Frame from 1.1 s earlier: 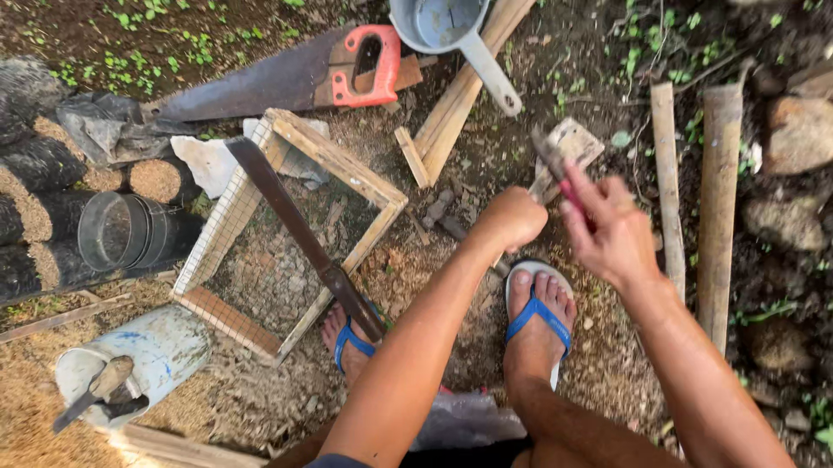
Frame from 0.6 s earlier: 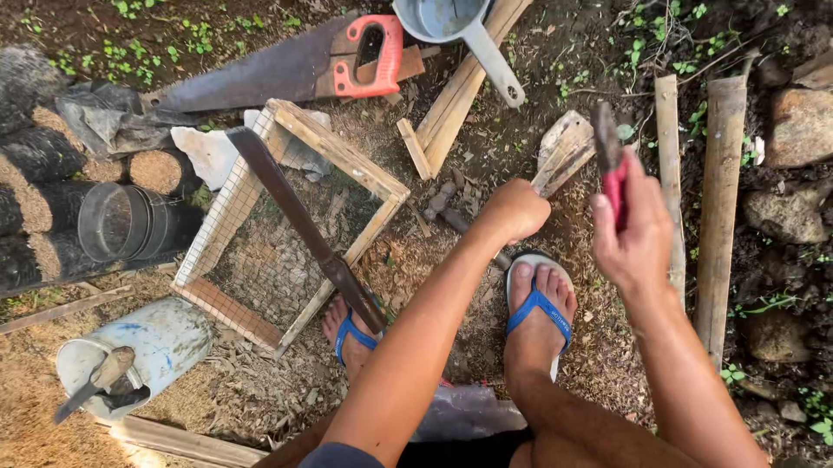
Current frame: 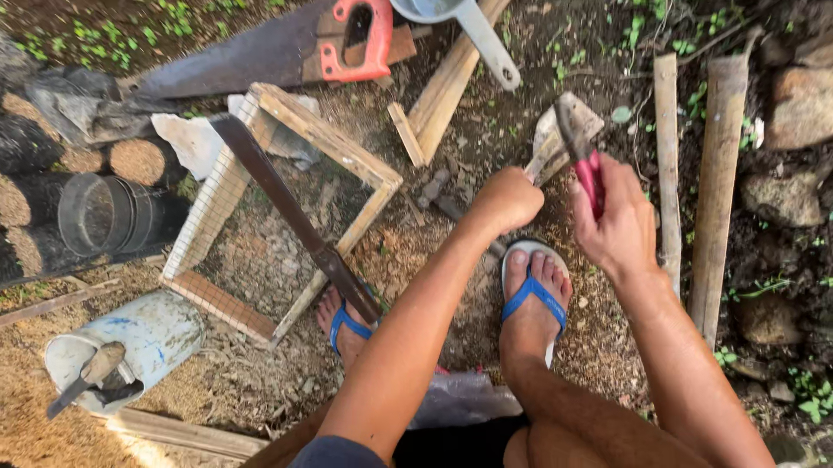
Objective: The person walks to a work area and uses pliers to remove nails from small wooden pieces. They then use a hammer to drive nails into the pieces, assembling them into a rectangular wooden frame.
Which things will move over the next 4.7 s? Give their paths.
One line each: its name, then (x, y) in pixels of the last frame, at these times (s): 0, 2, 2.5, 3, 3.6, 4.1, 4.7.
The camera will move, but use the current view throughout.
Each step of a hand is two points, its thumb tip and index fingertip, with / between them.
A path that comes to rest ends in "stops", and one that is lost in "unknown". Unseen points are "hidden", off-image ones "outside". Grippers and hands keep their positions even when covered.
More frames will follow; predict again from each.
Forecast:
red-handled pliers: (582, 156) (606, 200) (570, 131) (556, 68) (621, 193) (663, 217) (597, 164)
angled flat wooden block: (566, 130) (566, 130) (566, 130) (566, 130) (566, 130) (567, 128) (541, 161)
short thin wood strip: (544, 159) (558, 125) outside (431, 102) hidden hidden hidden
left hand: (532, 193)/(529, 194) (544, 130)/(529, 131) (396, 1)/(408, 17) (419, 105)/(444, 94) outside (567, 171)/(533, 112) (548, 179)/(517, 174)
right hand: (572, 185)/(589, 157) (596, 240)/(590, 238) (572, 156)/(565, 175) (572, 85)/(537, 105) (625, 214)/(595, 215) (646, 235)/(632, 232) (588, 193)/(609, 152)

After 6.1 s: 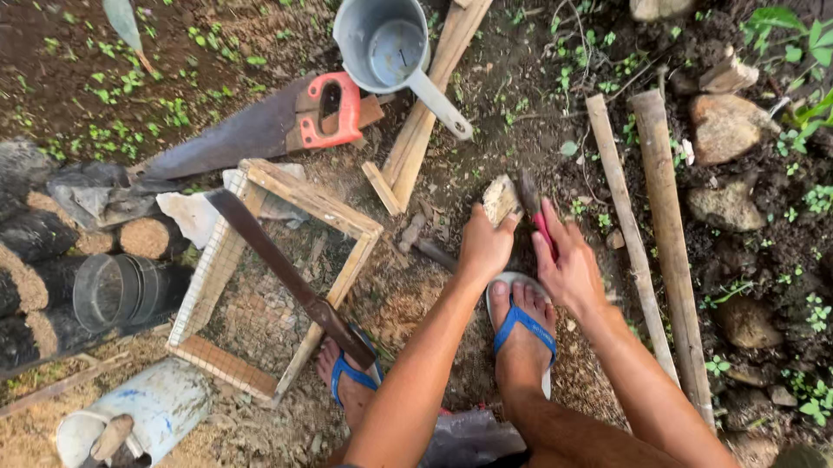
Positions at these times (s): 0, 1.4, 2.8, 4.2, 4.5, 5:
red-handled pliers: (539, 218) (566, 233) hidden (564, 220) stops
small hammer: (435, 252) hidden (407, 226) (504, 241) stops
angled flat wooden block: (500, 202) (444, 202) (375, 213) (495, 231) (505, 222) (499, 230)
left hand: (512, 215)/(483, 206) (435, 215)/(436, 215) (398, 232)/(351, 192) (513, 262)/(469, 212) (513, 251)/(488, 201) (495, 230)/(502, 209)
right hand: (552, 227)/(557, 199) (451, 266)/(458, 242) (422, 234)/(391, 205) (571, 243)/(597, 220) (568, 246)/(591, 221) (567, 258)/(598, 234)

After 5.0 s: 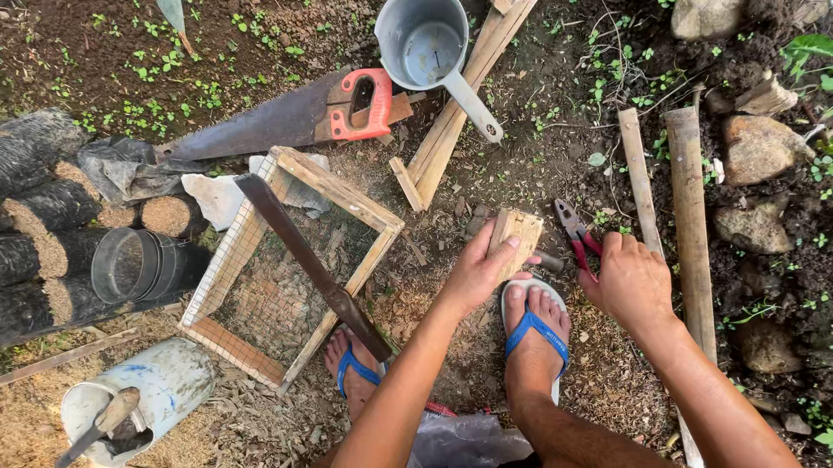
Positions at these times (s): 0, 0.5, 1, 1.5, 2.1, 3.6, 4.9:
red-handled pliers: (578, 237) (577, 278) (565, 276) (607, 265) (484, 90) (597, 278) (607, 276)
angled flat wooden block: (515, 239) (509, 227) (508, 226) (497, 198) (461, 203) (549, 180) (549, 180)
long wooden slats nailed together: (458, 107) (458, 107) (458, 107) (458, 107) (458, 107) (458, 107) (508, 187)
left hand: (512, 239)/(520, 219) (508, 237)/(495, 216) (504, 237)/(491, 218) (485, 191)/(496, 181) (436, 197)/(461, 186) (498, 251)/(490, 232) (478, 226)/(469, 202)
right hand: (580, 273)/(614, 251) (581, 297)/(580, 302) (569, 292)/(576, 310) (601, 274)/(599, 297) (507, 104)/(493, 113) (591, 278)/(618, 276) (606, 296)/(632, 283)

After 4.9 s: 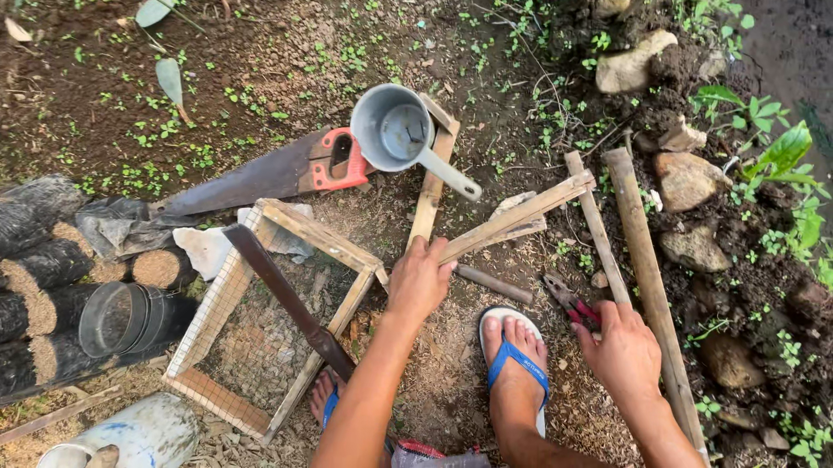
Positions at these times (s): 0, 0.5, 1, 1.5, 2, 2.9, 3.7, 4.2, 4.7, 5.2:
red-handled pliers: (573, 304) (570, 303) (571, 301) (664, 264) (754, 254) (634, 243) (579, 218) (561, 221) (582, 214) (577, 217)
long wooden slats nailed together: (475, 227) (510, 262) (477, 346) (448, 338) (403, 428) (481, 283) (478, 299) (476, 303) (471, 294) (469, 282)
left hand: (451, 265)/(441, 243) (486, 292)/(477, 267) (466, 363)/(450, 330) (438, 340)/(429, 316) (476, 350)/(453, 301) (544, 256)/(512, 255) (559, 242)/(530, 253) (535, 251)/(526, 251) (553, 236)/(515, 240) (515, 250)/(504, 257)
right hand: (577, 325)/(599, 310) (577, 333)/(601, 312) (577, 327)/(597, 320) (623, 322)/(629, 280) (538, 383)/(650, 288) (609, 268)/(616, 255) (579, 245)/(591, 201) (573, 240)/(581, 197) (577, 235)/(597, 216) (583, 229)/(575, 229)

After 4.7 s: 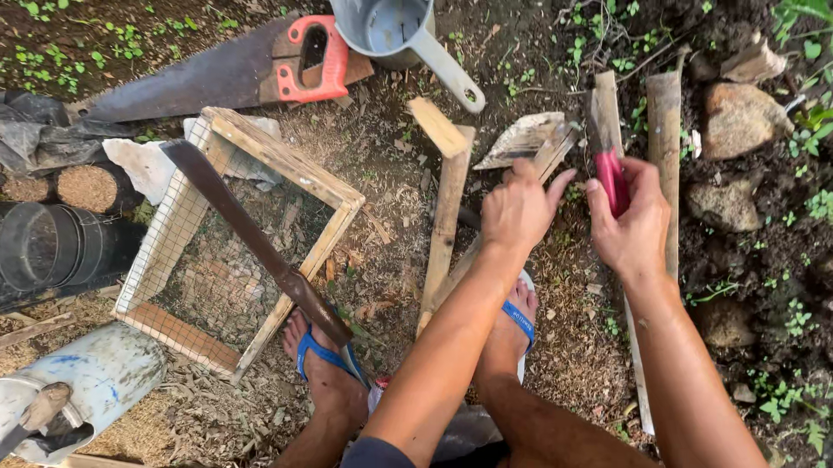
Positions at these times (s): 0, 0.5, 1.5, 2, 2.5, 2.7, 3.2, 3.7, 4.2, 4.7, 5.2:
red-handled pliers: (605, 156) (599, 159) (585, 160) (596, 166) (546, 186) (614, 167) (627, 251) (754, 334) outside outside hidden
long wooden slats nailed together: (466, 241) (467, 228) (459, 226) (460, 220) (460, 223) (459, 219) (480, 279) (562, 322) outside hidden hidden
left hand: (564, 178)/(519, 178) (520, 192)/(505, 198) (507, 199)/(495, 210) (508, 200)/(496, 212) (509, 198)/(497, 210) (507, 196)/(498, 204) (537, 244)/(532, 226) (669, 322)/(663, 304) unknown
right hand: (596, 181)/(621, 159) (605, 175)/(592, 172) (582, 182)/(573, 193) (598, 187)/(583, 195) (580, 189)/(577, 190) (607, 193)/(596, 192) (626, 282)/(613, 296) (739, 380)/(709, 370) outside/(791, 389) outside outside

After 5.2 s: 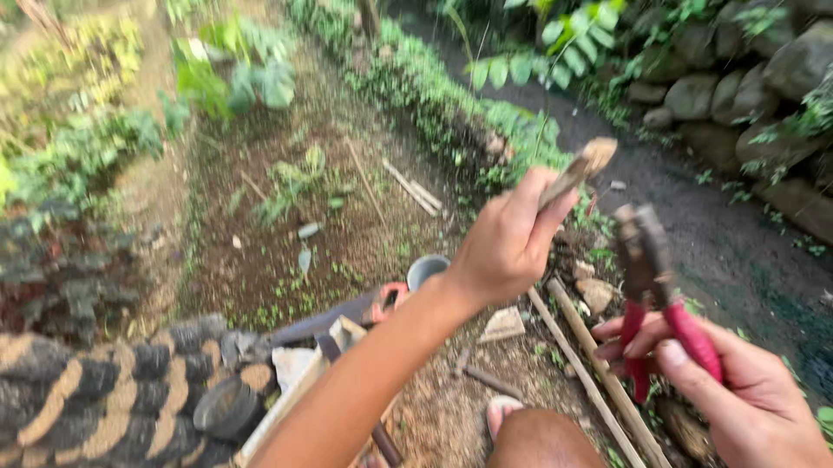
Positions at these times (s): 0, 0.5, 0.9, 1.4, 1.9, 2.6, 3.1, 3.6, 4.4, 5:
red-handled pliers: (651, 299) (615, 316) (592, 344) (593, 361) (576, 358) (561, 346) (564, 336) (484, 307) (489, 381) (506, 346)
long wooden slats nailed together: (514, 227) (480, 289) (448, 313) (441, 328) (440, 325) (429, 315) (385, 314) (349, 324) (372, 333) (392, 344)
left hand: (565, 200)/(562, 187) (534, 261)/(530, 248) (513, 295)/(498, 275) (527, 304)/(501, 299) (523, 304)/(500, 297) (485, 277)/(476, 277) (355, 226)/(387, 248) (289, 236)/(329, 251) (271, 240)/(294, 248) (266, 303)/(285, 306)
right hand: (670, 352)/(642, 343) (636, 361)/(616, 339) (615, 380)/(593, 379) (598, 387)/(584, 401) (581, 383)/(578, 384) (555, 351)/(549, 356) (573, 364)/(566, 388) (488, 311)/(493, 328) (491, 420)/(514, 412) (508, 376)/(530, 367)

